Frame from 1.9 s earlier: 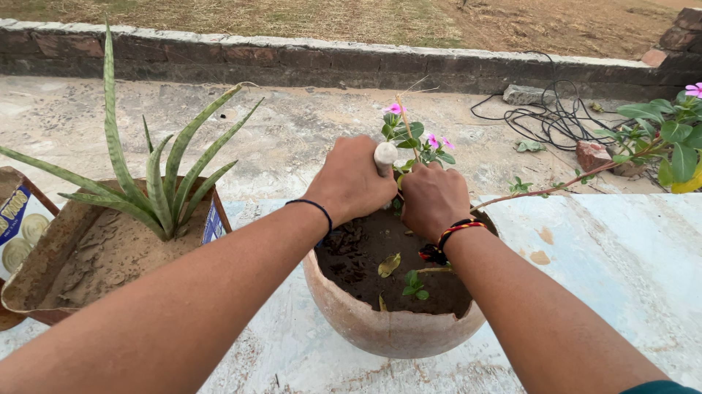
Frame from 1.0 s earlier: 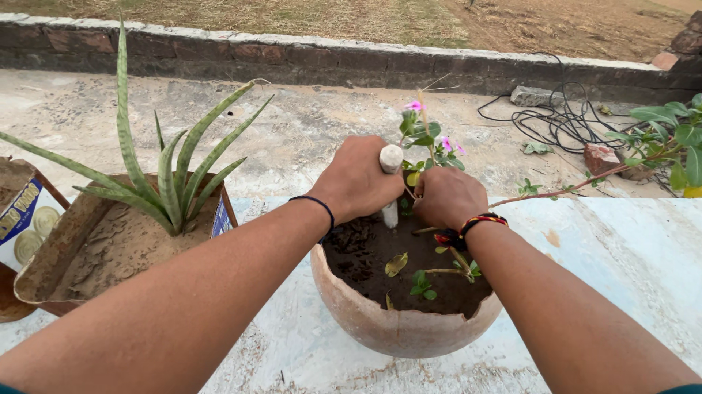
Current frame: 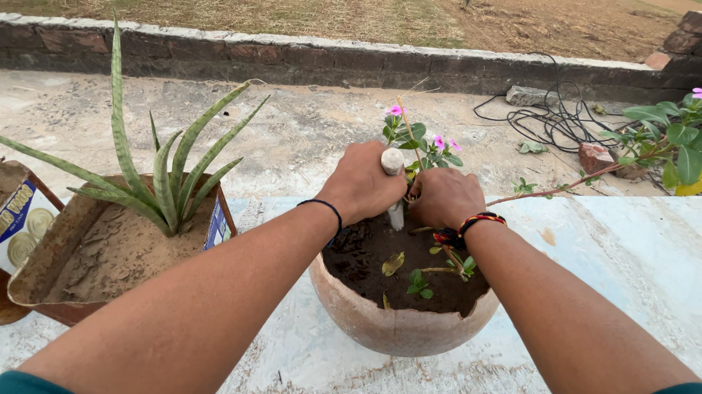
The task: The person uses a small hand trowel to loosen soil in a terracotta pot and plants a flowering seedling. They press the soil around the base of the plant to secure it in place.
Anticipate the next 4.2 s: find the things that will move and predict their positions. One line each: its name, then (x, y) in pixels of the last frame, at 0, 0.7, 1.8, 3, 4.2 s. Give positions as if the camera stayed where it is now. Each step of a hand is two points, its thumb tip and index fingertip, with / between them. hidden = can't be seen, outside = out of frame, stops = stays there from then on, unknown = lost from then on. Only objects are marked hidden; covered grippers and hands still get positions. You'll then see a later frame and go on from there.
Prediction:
small hand trowel with pale handle: (394, 190) (390, 187) (395, 194) (382, 190) (375, 184)
left hand: (396, 174)/(390, 185) (392, 171)/(391, 180) (399, 189)/(400, 191) (391, 178)/(394, 180) (381, 170)/(389, 178)
right hand: (414, 211)/(417, 201) (408, 207)/(424, 200) (413, 212)/(431, 197) (415, 231)/(434, 198) (416, 231)/(434, 202)

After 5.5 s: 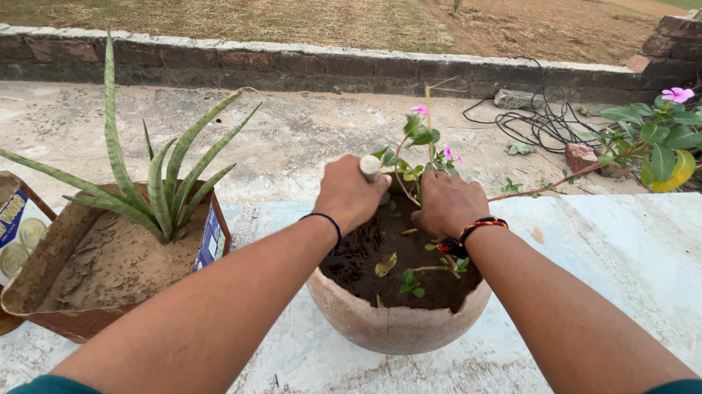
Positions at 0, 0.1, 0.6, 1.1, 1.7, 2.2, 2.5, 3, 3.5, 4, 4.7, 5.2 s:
small hand trowel with pale handle: (369, 180) (374, 177) (374, 180) (375, 179) (374, 173) (374, 169) (376, 165) (383, 165) (391, 170) (385, 173) stops
left hand: (390, 179)/(382, 184) (391, 175)/(378, 181) (392, 178)/(380, 188) (394, 177)/(382, 187) (387, 176)/(376, 183) (385, 166)/(371, 175) (386, 167)/(374, 174) (399, 164)/(387, 177) (418, 168)/(398, 187) (413, 170)/(394, 183) (412, 173)/(397, 181) (408, 166)/(392, 175)

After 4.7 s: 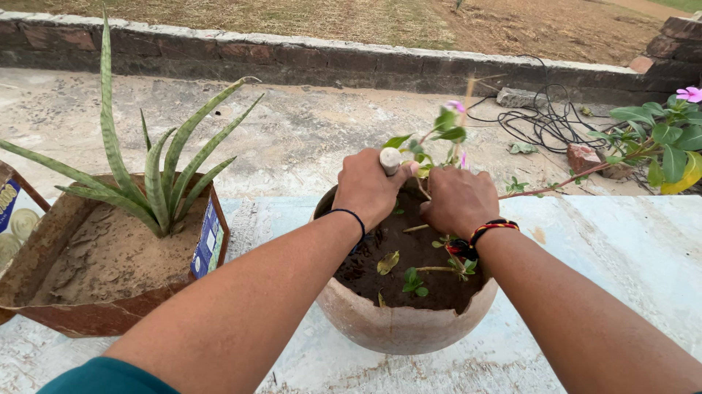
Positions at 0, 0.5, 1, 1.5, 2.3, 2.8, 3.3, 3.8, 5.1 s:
small hand trowel with pale handle: (391, 171) (388, 168) (387, 167) (385, 161) (376, 157) (384, 163) (396, 167) (399, 174) (402, 169)
pink flowering seedling: (438, 152) (436, 152) (439, 149) (435, 148) (436, 150) (439, 152) (446, 153) (450, 154) (452, 151)
left hand: (417, 169)/(401, 177) (412, 162)/(395, 171) (409, 158)/(396, 171) (409, 152)/(389, 173) (399, 148)/(381, 172) (410, 153)/(388, 174) (422, 165)/(395, 179) (411, 177)/(400, 175) (415, 172)/(404, 174)
right hand: (426, 210)/(438, 197) (425, 209)/(442, 192) (428, 209)/(441, 197) (427, 209)/(439, 197) (427, 206)/(437, 200) (429, 206)/(440, 200) (431, 203)/(448, 199) (441, 200)/(456, 201) (440, 201)/(453, 203)

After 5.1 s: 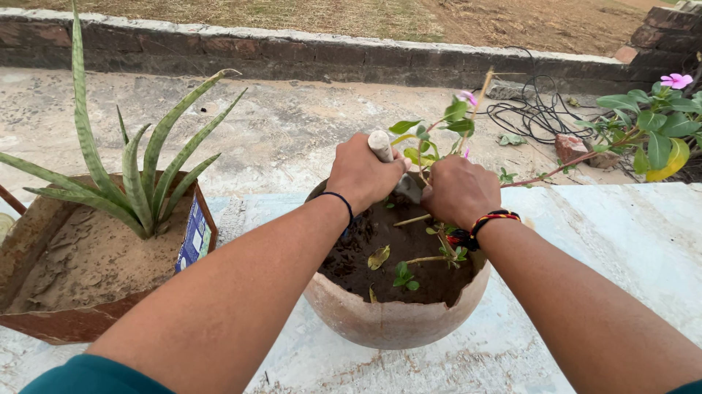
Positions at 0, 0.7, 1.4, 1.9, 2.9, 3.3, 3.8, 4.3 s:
small hand trowel with pale handle: (389, 162) (387, 153) (358, 127) (323, 158) (335, 153) (350, 122) (348, 71) (360, 80)
pink flowering seedling: (440, 142) (445, 139) (416, 136) (372, 142) (364, 188) (343, 192) stops
left hand: (403, 165)/(392, 167) (412, 150)/(388, 157) (381, 96)/(359, 120) (359, 80)/(339, 135) (371, 57)/(352, 119) (366, 3)/(360, 67) outside/(361, 30) outside/(380, 23)
right hand: (429, 194)/(442, 196) (434, 189)/(444, 182) (412, 186)/(425, 193) (386, 201)/(396, 201) (379, 187)/(388, 199) (397, 174)/(407, 191) (414, 165)/(411, 183) (424, 165)/(420, 166)

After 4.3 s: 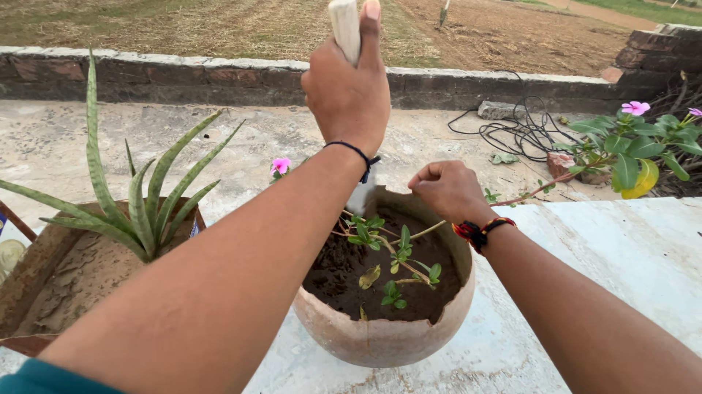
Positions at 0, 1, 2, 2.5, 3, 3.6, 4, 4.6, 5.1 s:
small hand trowel with pale handle: (353, 115) (340, 190) (341, 195) (340, 215) (362, 215) (363, 215) (360, 214) (378, 222) (379, 221)
pink flowering seedling: (349, 222) (362, 227) (391, 164) (405, 155) (417, 154) (432, 158) (436, 155) stops
left hand: (374, 12)/(371, 65) (373, 120)/(365, 158) (363, 137)/(364, 163) (358, 167)/(356, 160) (397, 188)/(400, 169) (396, 181)/(381, 180) (381, 182)/(366, 175) (408, 197)/(392, 186) (404, 196)/(395, 187)
right hand: (419, 187)/(416, 189) (382, 219)/(385, 226) (408, 190)/(399, 200) (420, 192)/(406, 194) (425, 186)/(419, 191) (429, 175)/(424, 181) (433, 171)/(428, 179) (432, 171)/(427, 181) (432, 179)/(426, 184)

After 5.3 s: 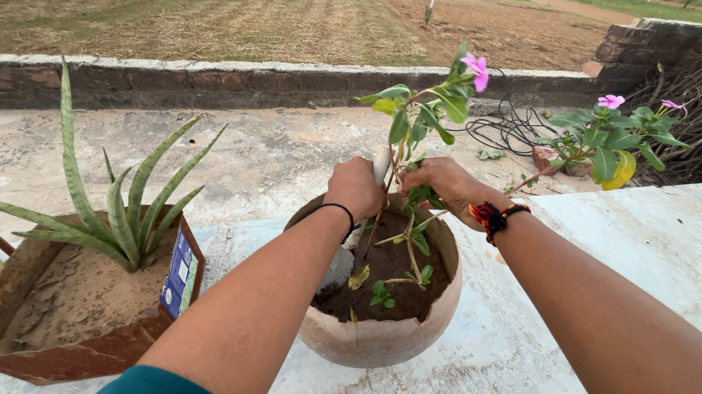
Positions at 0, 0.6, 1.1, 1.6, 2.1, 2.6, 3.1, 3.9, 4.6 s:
small hand trowel with pale handle: (358, 219) (356, 219) (351, 218) (340, 215) (332, 210) (312, 184) (330, 187) (331, 194) (315, 210)
pink flowering seedling: (415, 151) (404, 158) (400, 155) (373, 158) (376, 157) (373, 159) (373, 159) (373, 159) (315, 161)
left hand: (384, 196)/(371, 185) (383, 211)/(362, 195) (379, 208)/(357, 195) (362, 196)/(362, 197) (344, 177)/(345, 188) (330, 127)/(323, 156) (358, 156)/(337, 182) (348, 183)/(332, 203) (335, 197)/(314, 200)
right hand: (406, 182)/(404, 184) (387, 187)/(385, 180) (383, 178)/(384, 175) (385, 185)/(384, 181) (386, 177)/(387, 178) (398, 157)/(400, 170) (415, 174)/(409, 181) (411, 175)/(416, 163) (377, 234)/(386, 188)

